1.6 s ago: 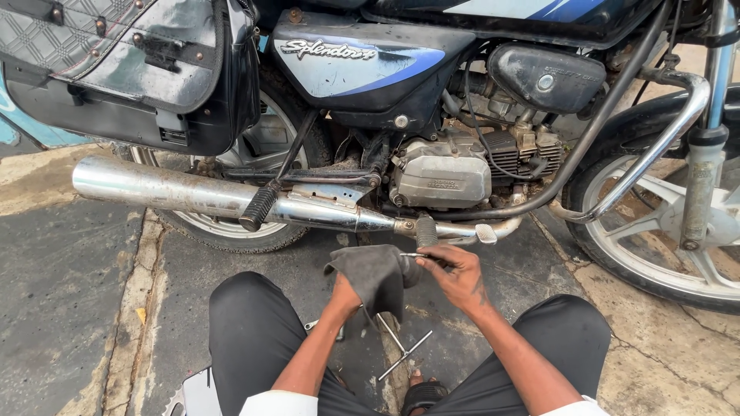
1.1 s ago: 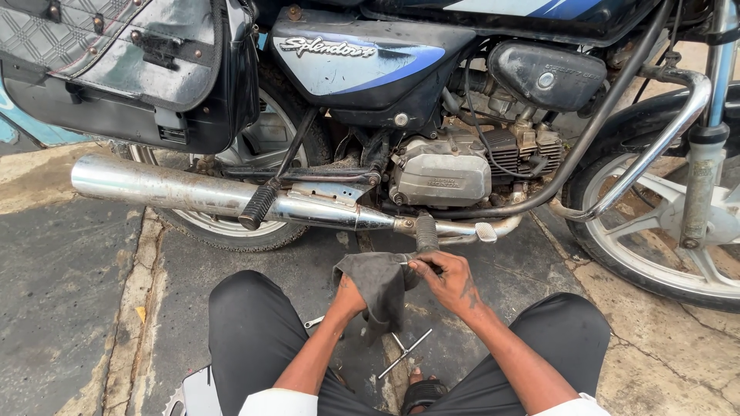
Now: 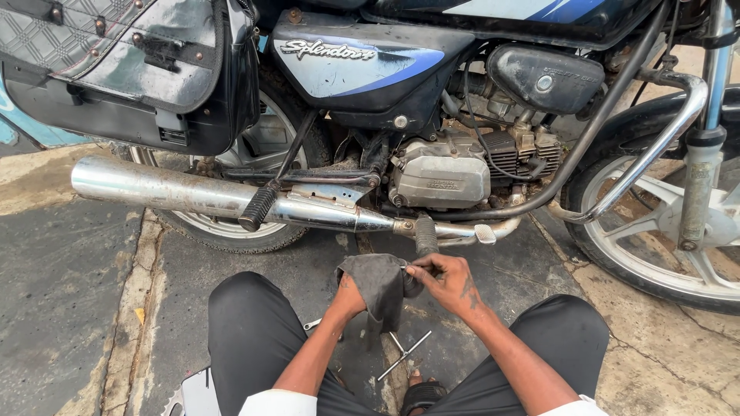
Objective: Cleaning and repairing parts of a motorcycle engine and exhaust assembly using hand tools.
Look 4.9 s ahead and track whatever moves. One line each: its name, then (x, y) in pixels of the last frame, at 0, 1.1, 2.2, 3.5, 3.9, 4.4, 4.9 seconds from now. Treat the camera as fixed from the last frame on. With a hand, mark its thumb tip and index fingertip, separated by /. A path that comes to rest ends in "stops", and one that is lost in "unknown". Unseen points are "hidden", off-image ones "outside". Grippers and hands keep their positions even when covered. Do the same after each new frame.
thin silver metal bolt: (408, 268) (409, 261) (411, 276) (402, 269) (404, 261) (399, 260) (399, 256)
left hand: (385, 282)/(382, 265) (390, 278)/(393, 264) (396, 279)/(395, 277) (387, 277)/(390, 270) (385, 273)/(388, 264) stops

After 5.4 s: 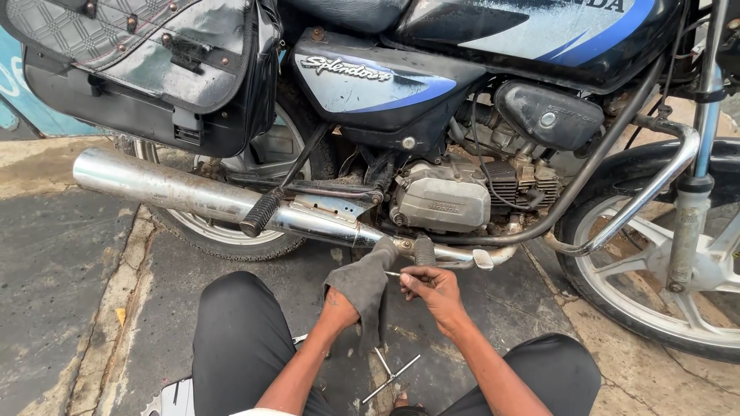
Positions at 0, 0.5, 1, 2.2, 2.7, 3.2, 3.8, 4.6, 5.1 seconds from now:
right hand: (404, 279)/(402, 273) (401, 276)/(398, 291) (397, 288)/(391, 285) (394, 292)/(394, 283) (399, 278)/(396, 291) (396, 293)/(396, 283) (397, 279)/(394, 289) (396, 282)/(397, 274) (398, 281)/(395, 276)

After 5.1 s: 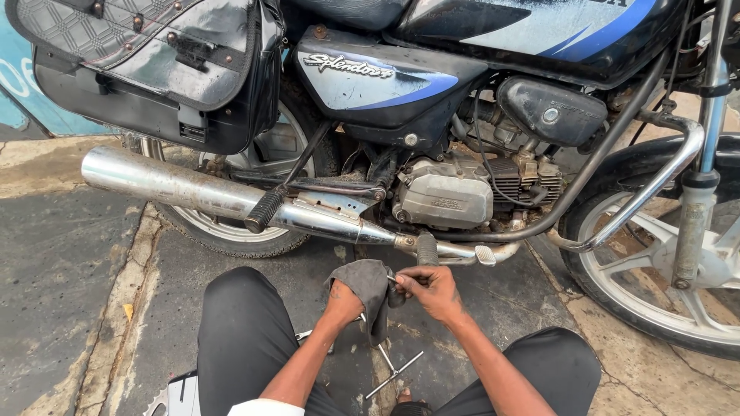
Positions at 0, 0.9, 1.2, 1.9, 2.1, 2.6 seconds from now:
thin silver metal bolt: (393, 278) (412, 260) (404, 266) (396, 273) stops
left hand: (377, 284)/(377, 274) (373, 270)/(373, 260) (385, 287)/(382, 270) stops
right hand: (400, 279)/(398, 274) (408, 271)/(409, 253) (409, 266)/(405, 261) (403, 279)/(399, 265) stops

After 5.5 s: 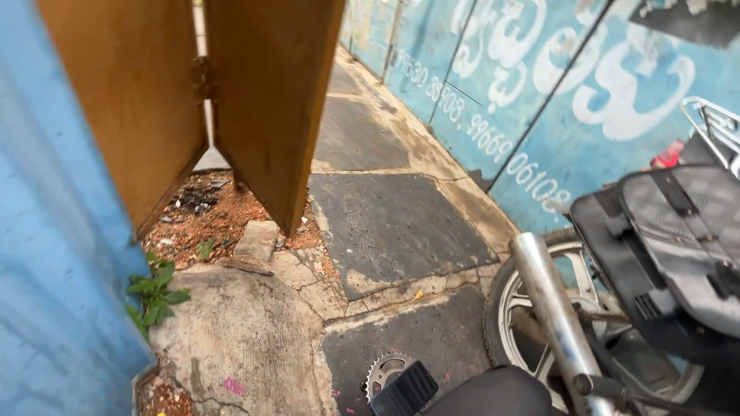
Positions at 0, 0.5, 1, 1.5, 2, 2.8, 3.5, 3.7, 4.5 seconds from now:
left hand: (446, 351)/(446, 341) (442, 335)/(442, 319) outside/(564, 410) outside outside outside outside outside outside

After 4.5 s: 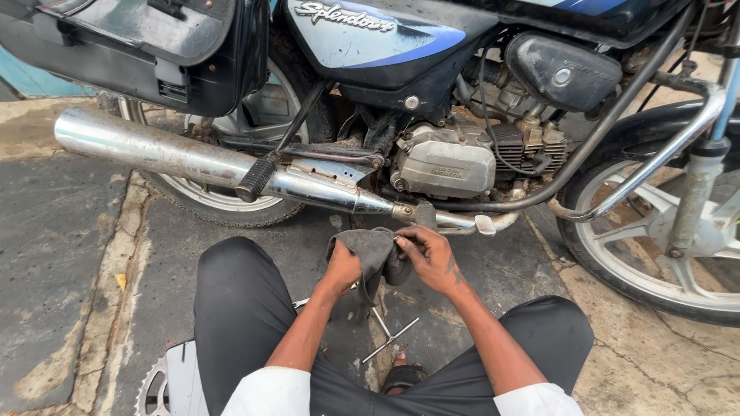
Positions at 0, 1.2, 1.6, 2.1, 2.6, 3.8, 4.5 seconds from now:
thin silver metal bolt: (398, 239) (380, 238) (385, 243) (398, 226) (381, 233) (393, 233) (390, 239)
left hand: (383, 248)/(375, 237) (382, 251)/(381, 239) (375, 237)/(371, 229) (371, 234)/(364, 220) (383, 247)/(381, 237) (380, 243)/(376, 230) (377, 243)/(372, 233)
right hand: (399, 242)/(395, 236) (395, 241)/(391, 249) (385, 247)/(384, 245) (406, 239)/(401, 237) (395, 242)/(390, 248) (402, 241)/(400, 247) (397, 243)/(390, 251)

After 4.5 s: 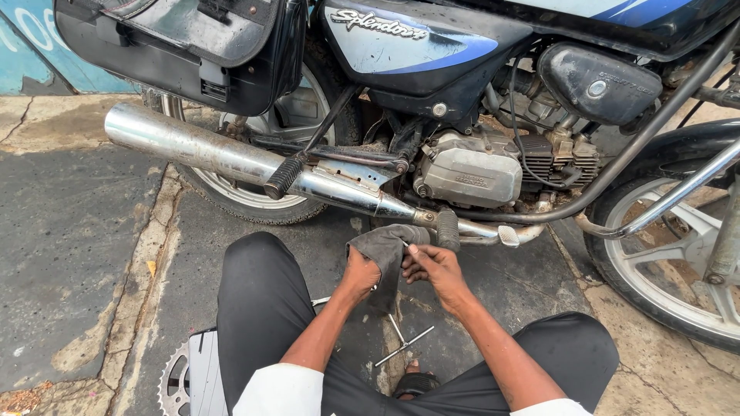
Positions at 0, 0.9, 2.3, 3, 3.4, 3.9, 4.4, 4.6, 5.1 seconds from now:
thin silver metal bolt: (407, 245) (409, 253) (414, 262) (412, 259) (413, 264) (430, 240) (421, 239) (402, 241) (397, 229)
left hand: (394, 248)/(389, 238) (395, 252)/(395, 247) (392, 260)/(398, 252) (392, 257)/(397, 248) (388, 261)/(393, 253) (382, 242)/(384, 239) (393, 246)/(389, 242) (390, 247)/(389, 244) (385, 241)/(391, 237)
right hand: (413, 249)/(407, 257) (408, 260)/(406, 252) (409, 268)/(409, 262) (417, 254)/(410, 270) (410, 271)/(407, 264) (427, 251)/(432, 240) (419, 249)/(425, 240) (400, 253)/(405, 243) (392, 243)/(395, 230)

